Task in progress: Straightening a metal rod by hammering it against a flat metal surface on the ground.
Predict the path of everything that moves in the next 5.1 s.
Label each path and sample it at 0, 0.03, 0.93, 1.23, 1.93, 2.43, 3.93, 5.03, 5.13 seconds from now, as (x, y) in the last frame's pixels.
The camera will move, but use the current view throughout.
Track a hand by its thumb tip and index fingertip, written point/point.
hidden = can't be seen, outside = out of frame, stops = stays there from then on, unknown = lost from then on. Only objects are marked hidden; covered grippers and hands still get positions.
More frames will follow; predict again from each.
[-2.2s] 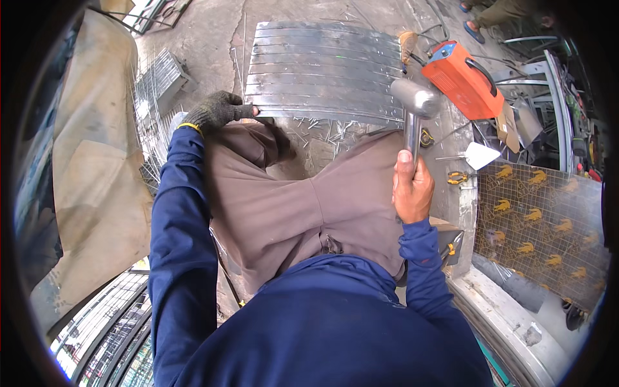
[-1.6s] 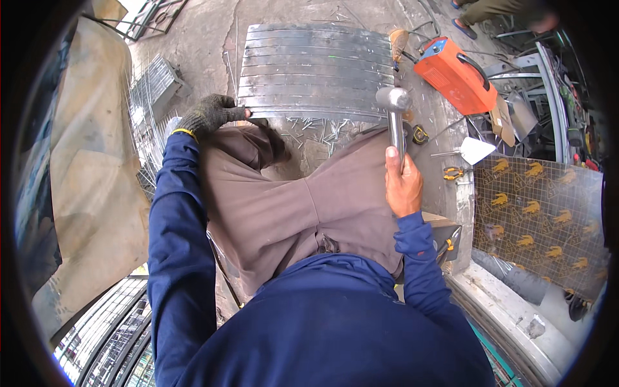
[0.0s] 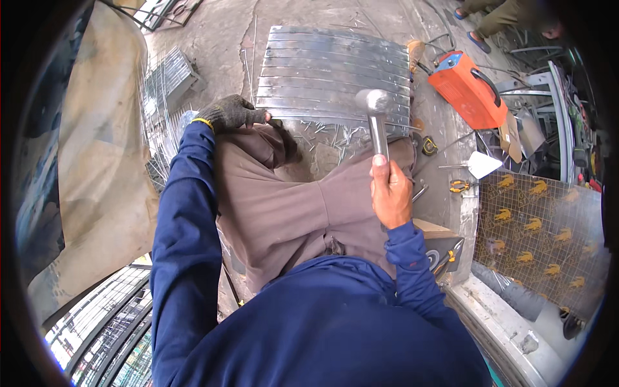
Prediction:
steel hammer: (377, 126) (374, 127) (378, 124) (387, 120) (364, 134) (367, 128) (371, 128) (424, 143) (428, 140)
left hand: (270, 118)/(252, 122) (269, 118)/(251, 123) (270, 115)/(246, 128) (268, 115)/(245, 126) (267, 118)/(252, 117) (268, 118)/(254, 117) (266, 112)/(249, 118) (256, 111)/(239, 118) (255, 111)/(239, 118)
right hand: (376, 159)/(375, 180) (373, 159)/(374, 180) (374, 155)/(375, 173) (385, 154)/(383, 171) (367, 162)/(374, 181) (363, 160)/(367, 176) (371, 155)/(380, 174) (421, 168)/(410, 186) (423, 167)/(412, 186)

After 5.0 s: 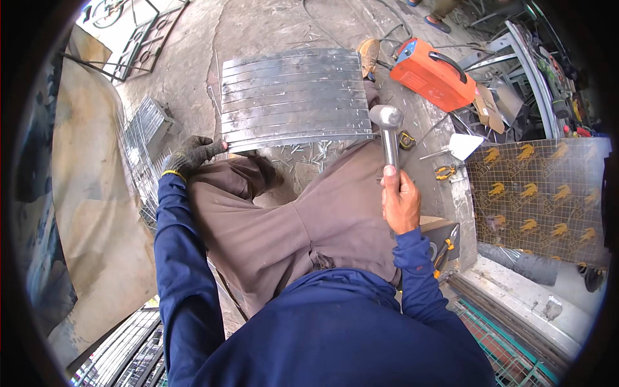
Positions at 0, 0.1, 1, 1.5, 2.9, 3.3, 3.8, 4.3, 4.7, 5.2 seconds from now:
steel hammer: (389, 140) (392, 137) (380, 144) (387, 137) (381, 140) (396, 140) (389, 151) (379, 147) (369, 148) (355, 148)
left hand: (227, 146)/(214, 155) (226, 146)/(214, 154) (227, 145)/(215, 150) (228, 146)/(211, 160) (213, 140)/(206, 152) (210, 142)/(202, 154) (209, 140)/(199, 154) (215, 140)/(204, 155) (214, 128)/(201, 145) (228, 147)/(210, 160)
right hand: (390, 167)/(385, 186) (391, 165)/(387, 186) (381, 163)/(383, 182) (389, 164)/(383, 186) (378, 165)/(377, 186) (393, 166)/(387, 184) (381, 177)/(377, 189) (380, 173)/(378, 191) (368, 173)/(370, 190) (362, 173)/(366, 192)

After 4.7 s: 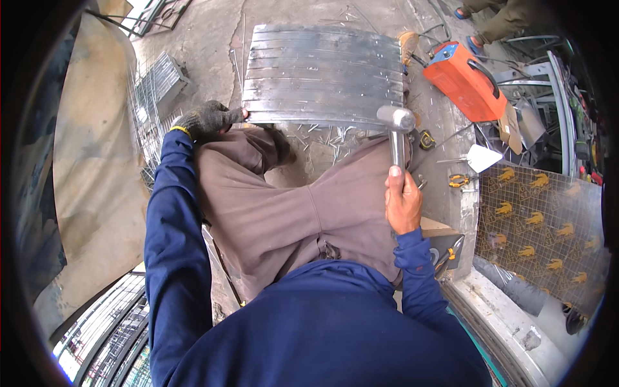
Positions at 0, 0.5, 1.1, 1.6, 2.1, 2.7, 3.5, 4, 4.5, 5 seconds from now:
steel hammer: (397, 143) (383, 140) (401, 149) (404, 137) (391, 135) stops
thin metal rod: (323, 116) (319, 116) (317, 117) (295, 57) (335, 92) (355, 74) (265, 117) (167, 23) (284, 4) (336, 83)
left hand: (233, 94)/(216, 110) (245, 116)/(224, 127) (244, 117)/(228, 126) (232, 97)/(231, 110) (325, 119)/(347, 114) (336, 80)/(368, 89) (251, 128)/(277, 118) unknown
right hand: (392, 168)/(388, 186) (386, 168)/(385, 187) (398, 171)/(394, 189) (399, 162)/(394, 179) (385, 156)/(385, 169) stops

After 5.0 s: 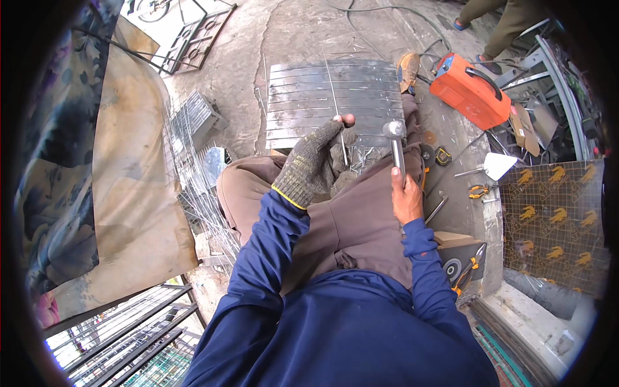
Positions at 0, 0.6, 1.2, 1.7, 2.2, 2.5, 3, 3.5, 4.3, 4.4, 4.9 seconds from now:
steel hammer: (398, 152) (399, 151) (399, 152) (399, 152) (399, 152) (399, 152) (399, 152) (408, 165) (403, 176) (402, 174) (395, 139)
thin metal rod: (337, 108) (328, 86) (327, 83) (325, 88) (325, 86) (326, 89) (340, 72) (342, 134) stops
left hand: (337, 124)/(352, 126) (319, 97)/(335, 86) (316, 87)/(336, 92) (310, 84)/(338, 95) (316, 88)/(332, 98) (314, 93)/(334, 97) (311, 136)/(309, 136) (278, 144)/(277, 144) (278, 138)/(266, 116) (279, 140)/(270, 116) (280, 141)/(271, 118)
right hand: (395, 171)/(396, 185) (397, 171)/(397, 182) (396, 171)/(396, 183) (397, 171)/(397, 183) (397, 171)/(397, 183) (397, 171)/(397, 184) (397, 172)/(398, 187) (407, 185)/(406, 202) (402, 196)/(404, 214) (400, 194)/(402, 212) (392, 168)/(389, 183)

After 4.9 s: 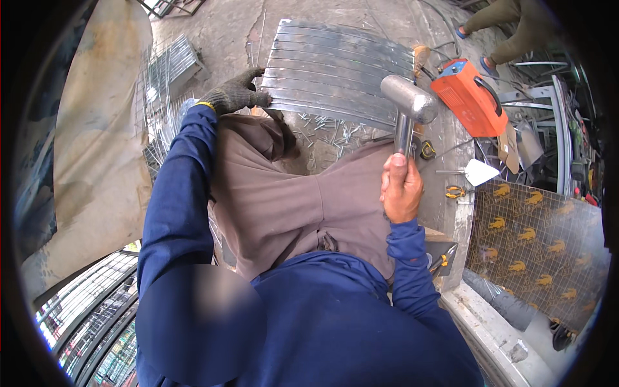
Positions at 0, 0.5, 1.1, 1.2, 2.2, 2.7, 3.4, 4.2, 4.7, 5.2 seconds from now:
steel hammer: (404, 127) (382, 127) (374, 122) (377, 121) (364, 129) (348, 125) (307, 118) (391, 122) (391, 125) (394, 131)
thin metal rod: (341, 110) (343, 112) (337, 111) (337, 112) (337, 113) (337, 110) (342, 114) (342, 53) (371, 55) (376, 58)
left hand: (271, 101)/(264, 74) (274, 100)/(267, 74) (270, 98)/(268, 70) (270, 98)/(268, 71) (270, 101)/(267, 71) (270, 99)/(269, 70) (269, 101)/(264, 73) (324, 58)/(354, 51) (353, 63)/(390, 54) (367, 57)/(395, 62)
right hand: (396, 155)/(386, 169) (374, 155)/(376, 169) (372, 153)/(376, 170) (373, 152)/(377, 170) (363, 153)/(371, 171) (346, 146)/(359, 164) (317, 143)/(334, 159) (390, 139)/(387, 164) stops

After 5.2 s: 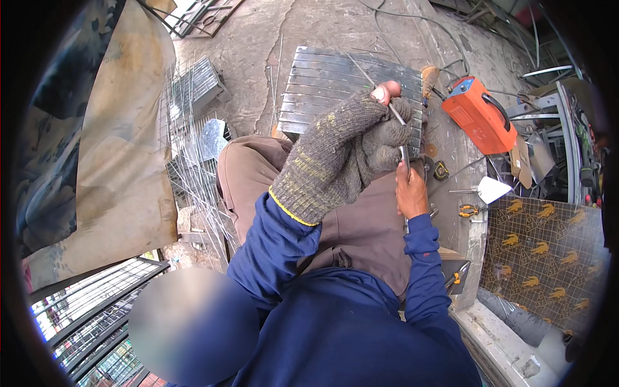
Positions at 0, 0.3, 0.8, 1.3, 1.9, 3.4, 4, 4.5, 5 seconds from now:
steel hammer: (404, 153) (404, 155) (396, 148) (416, 204) (421, 197) (431, 159) (463, 162) (426, 162) (440, 159)
thin metal rod: (377, 88) (375, 89) (289, 42) (346, 124) (348, 132) stops
left hand: (369, 88)/(395, 89) (367, 87)/(392, 92) (273, 107)/(277, 96) (272, 121)/(265, 124) (273, 122)/(263, 129) (277, 125)/(267, 129) (265, 127)/(259, 130) (263, 127)/(255, 131) (266, 126)/(260, 129)
right hand: (400, 162)/(401, 183) (400, 161)/(399, 184) (395, 169)/(396, 187) (414, 223)/(404, 240) (417, 217)/(407, 233) (423, 185)/(416, 200) (449, 188)/(437, 200) (417, 185)/(416, 202) (429, 185)/(422, 197)

